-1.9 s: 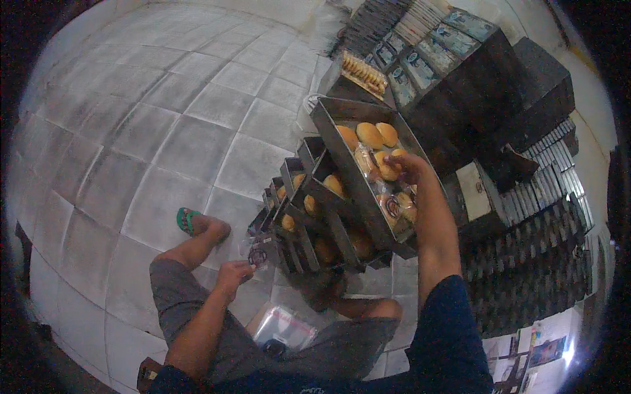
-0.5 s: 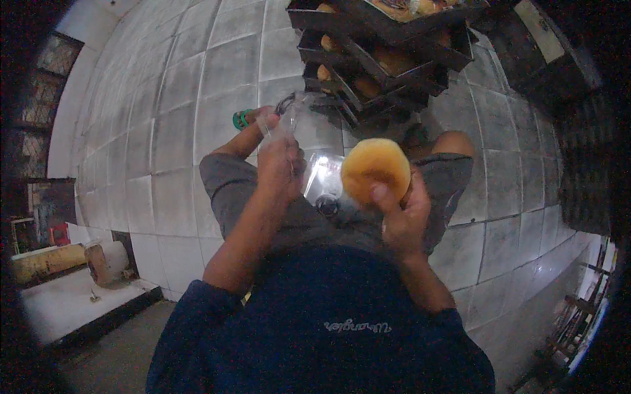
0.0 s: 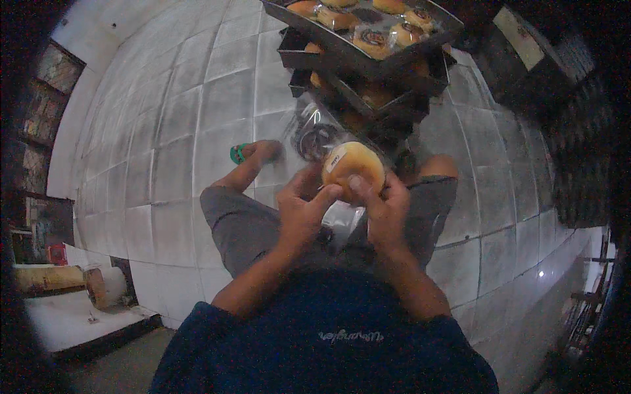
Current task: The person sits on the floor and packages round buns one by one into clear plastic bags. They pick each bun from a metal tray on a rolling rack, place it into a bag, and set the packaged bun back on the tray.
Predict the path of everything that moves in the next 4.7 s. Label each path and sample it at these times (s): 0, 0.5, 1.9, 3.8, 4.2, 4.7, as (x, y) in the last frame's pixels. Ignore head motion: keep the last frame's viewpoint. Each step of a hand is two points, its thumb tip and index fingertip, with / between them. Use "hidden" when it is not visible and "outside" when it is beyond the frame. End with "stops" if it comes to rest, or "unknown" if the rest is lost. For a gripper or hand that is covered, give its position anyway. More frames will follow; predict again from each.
round golden bun: (353, 171) (311, 198) (335, 177) (390, 220) (379, 245) (382, 220)
clear plastic bag with logo: (321, 140) (311, 176) (333, 186) (395, 209) (390, 243) (383, 221)
left hand: (331, 182)/(318, 167) (285, 187)/(314, 182) (281, 167)/(349, 158) (384, 183)/(382, 185) (362, 246)/(354, 246) (360, 227)/(356, 220)
right hand: (354, 183)/(353, 170) (325, 207)/(330, 188) (349, 215)/(350, 195) (437, 208)/(433, 210) (410, 263)/(409, 263) (383, 234)/(396, 215)

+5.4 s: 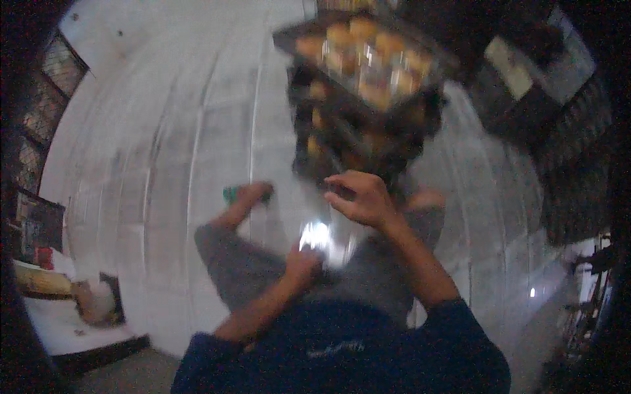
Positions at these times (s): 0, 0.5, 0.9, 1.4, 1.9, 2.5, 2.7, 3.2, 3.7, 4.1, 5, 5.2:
round golden bun: (310, 46) (310, 46) (310, 46) (323, 41) (358, 100) (355, 203) (357, 223) (322, 242) (360, 225) (352, 262) (308, 237) (317, 243)
clear plastic bag with logo: hidden (322, 244) (297, 206) (290, 205) (269, 194) (287, 184) (283, 197) (289, 205) (286, 204) (284, 215) (301, 224) (317, 229)
left hand: (315, 262)/(321, 251) (319, 268)/(316, 260) (293, 207)/(298, 206) (292, 200)/(291, 203) (271, 185)/(280, 197) (294, 204)/(304, 198) (274, 199)/(285, 199) (285, 201)/(299, 213) (277, 210)/(294, 207) (269, 203)/(288, 220) (281, 227)/(307, 221) (307, 244)/(323, 237)
right hand: (334, 194)/(338, 178) (332, 257)/(337, 247) (322, 224)/(329, 228) (322, 38)/(331, 40) (351, 100)/(351, 91) (350, 220)/(352, 209) (367, 227)/(360, 217) (320, 268)/(332, 231) (358, 239)/(365, 216) (352, 280)/(365, 251) (306, 258)/(307, 235) (325, 248)/(328, 235)

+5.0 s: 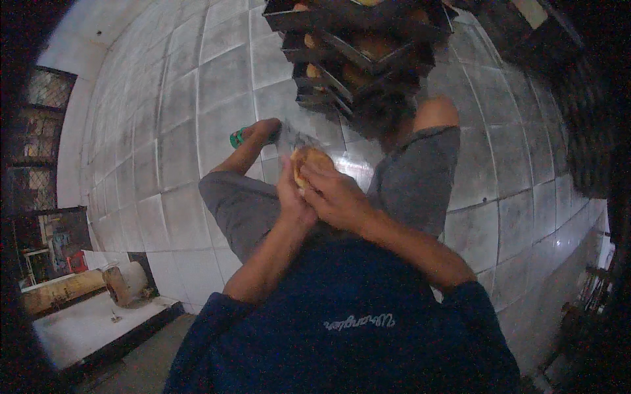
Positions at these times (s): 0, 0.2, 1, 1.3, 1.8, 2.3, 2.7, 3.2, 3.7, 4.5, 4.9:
round golden bun: (313, 167) (321, 172) (363, 183) (355, 158) (353, 134) (401, 199) (398, 183) (402, 190) (409, 202) outside outside
clear plastic bag with logo: (302, 153) (316, 153) (359, 185) (351, 167) (352, 143) (397, 209) (403, 170) (404, 182) (409, 202) outside outside
left hand: (279, 158)/(309, 149) (305, 171)/(326, 163) (336, 181)/(341, 201) (316, 144)/(353, 150) (290, 118)/(373, 114) (332, 156)/(419, 171) (387, 147)/(385, 143) (374, 147)/(374, 152) (375, 205)/(367, 201) (333, 188)/(338, 172) (331, 190)/(334, 175)
right hand: (308, 189)/(307, 163) (326, 174)/(329, 159) (368, 161)/(374, 161) (338, 193)/(338, 159) (340, 201)/(343, 190) (427, 217)/(437, 183) (436, 166)/(432, 166) (442, 168)/(439, 175) (429, 216)/(431, 214) unknown

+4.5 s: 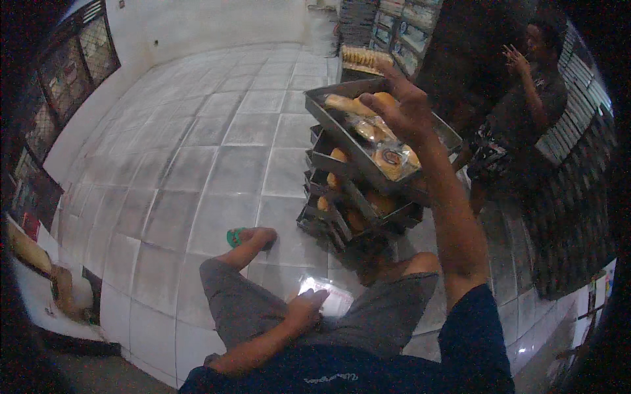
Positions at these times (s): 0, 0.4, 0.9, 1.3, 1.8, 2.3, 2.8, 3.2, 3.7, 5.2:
round golden bun: (400, 118) (400, 118) (400, 118) (400, 118) (416, 123) (417, 105) (324, 285) (361, 279) (332, 283) (351, 291)
clear plastic bag with logo: hidden (321, 299) (320, 292) (268, 246) (292, 256) (290, 258) (310, 245) (321, 248) (316, 277) (351, 300)
left hand: (314, 309)/(322, 297) (313, 311)/(319, 299) (328, 332)/(326, 325) (267, 251)/(267, 250) (289, 264)/(288, 264) (283, 257)/(282, 264) (292, 246)/(305, 255) (322, 262)/(333, 260) (306, 284)/(314, 271) (321, 265)/(364, 273)
right hand: (368, 99)/(377, 71) (336, 286)/(340, 274) (328, 296)/(328, 292) (364, 210)/(367, 211) (406, 100)/(411, 110) (413, 115)/(415, 110) (325, 294)/(341, 272) (356, 289)/(366, 274) (336, 304)/(342, 275) (360, 290)/(379, 262)

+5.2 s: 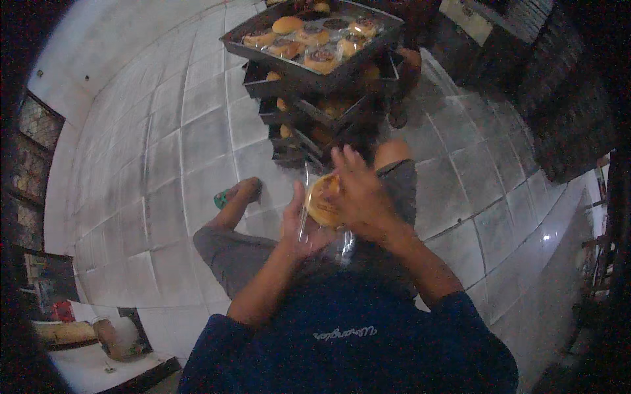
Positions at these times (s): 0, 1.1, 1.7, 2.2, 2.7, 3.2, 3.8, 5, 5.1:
round golden bun: (327, 200) (375, 227) (368, 211) (377, 227) (335, 180) hidden hidden (349, 26) (349, 26)
clear plastic bag with logo: (326, 209) (370, 223) (363, 207) (374, 230) (335, 182) hidden hidden (349, 26) (349, 26)
clear plastic bag with logo: hidden hidden hidden hidden hidden hidden (310, 225) (277, 197) (277, 196)
left hand: (285, 183)/(335, 177) (355, 202)/(355, 200) (347, 177)/(345, 177) (358, 238)/(354, 238) (312, 221)/(308, 215) (317, 245)/(316, 231) (317, 253)/(309, 247) (279, 209)/(281, 210) (278, 209)/(280, 209)
right hand: (329, 193)/(337, 156) (398, 217)/(400, 210) (403, 183)/(404, 189) (405, 231)/(408, 230) (336, 179)/(340, 149) (300, 151)/(301, 133) (319, 236)/(323, 230) (324, 61)/(347, 55) (322, 49)/(340, 40)

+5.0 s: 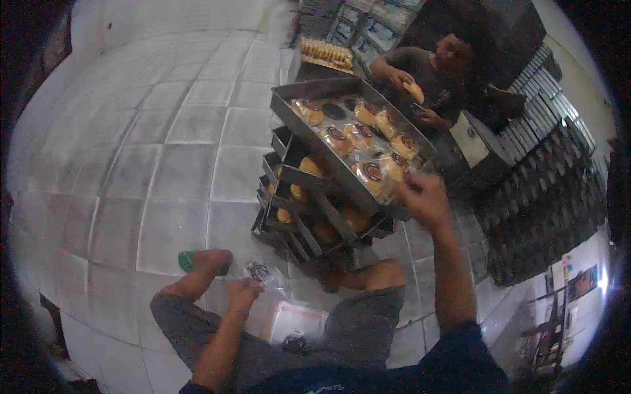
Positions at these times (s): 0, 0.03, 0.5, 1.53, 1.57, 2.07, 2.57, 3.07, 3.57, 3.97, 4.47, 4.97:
clear plastic bag with logo: (260, 274) (259, 273) (260, 274) (238, 268) (236, 266) (212, 264) (199, 249) (207, 268) (206, 273) (218, 269) (264, 277) (298, 289)
square metal baking tray: (353, 141) (353, 141) (353, 141) (408, 156) (414, 161) (469, 246) (415, 301) (418, 311) stops
round golden bun: hidden hidden hidden hidden hidden (383, 170) (383, 170) (383, 170) (376, 182) (394, 185) (328, 321) (329, 306)
left hand: (259, 287)/(260, 287) (257, 286)/(258, 286) (260, 287)/(258, 287) (239, 279)/(237, 278) (234, 279)/(232, 278) (213, 268)/(211, 266) (191, 262)/(190, 258) (208, 271)/(208, 272) (213, 284)/(213, 283) (225, 272)/(222, 275) (258, 275)/(271, 285) (323, 317)/(307, 293)
right hand: (387, 185)/(399, 180) (386, 168)/(397, 161) (377, 127)/(386, 111) (400, 193)/(388, 195) (404, 200)/(393, 203) (426, 315)/(423, 311) (401, 334)/(395, 331) (405, 290)/(401, 290) (369, 171)/(378, 168) (388, 183)/(389, 179) (320, 333)/(326, 306) (349, 312)/(334, 299)

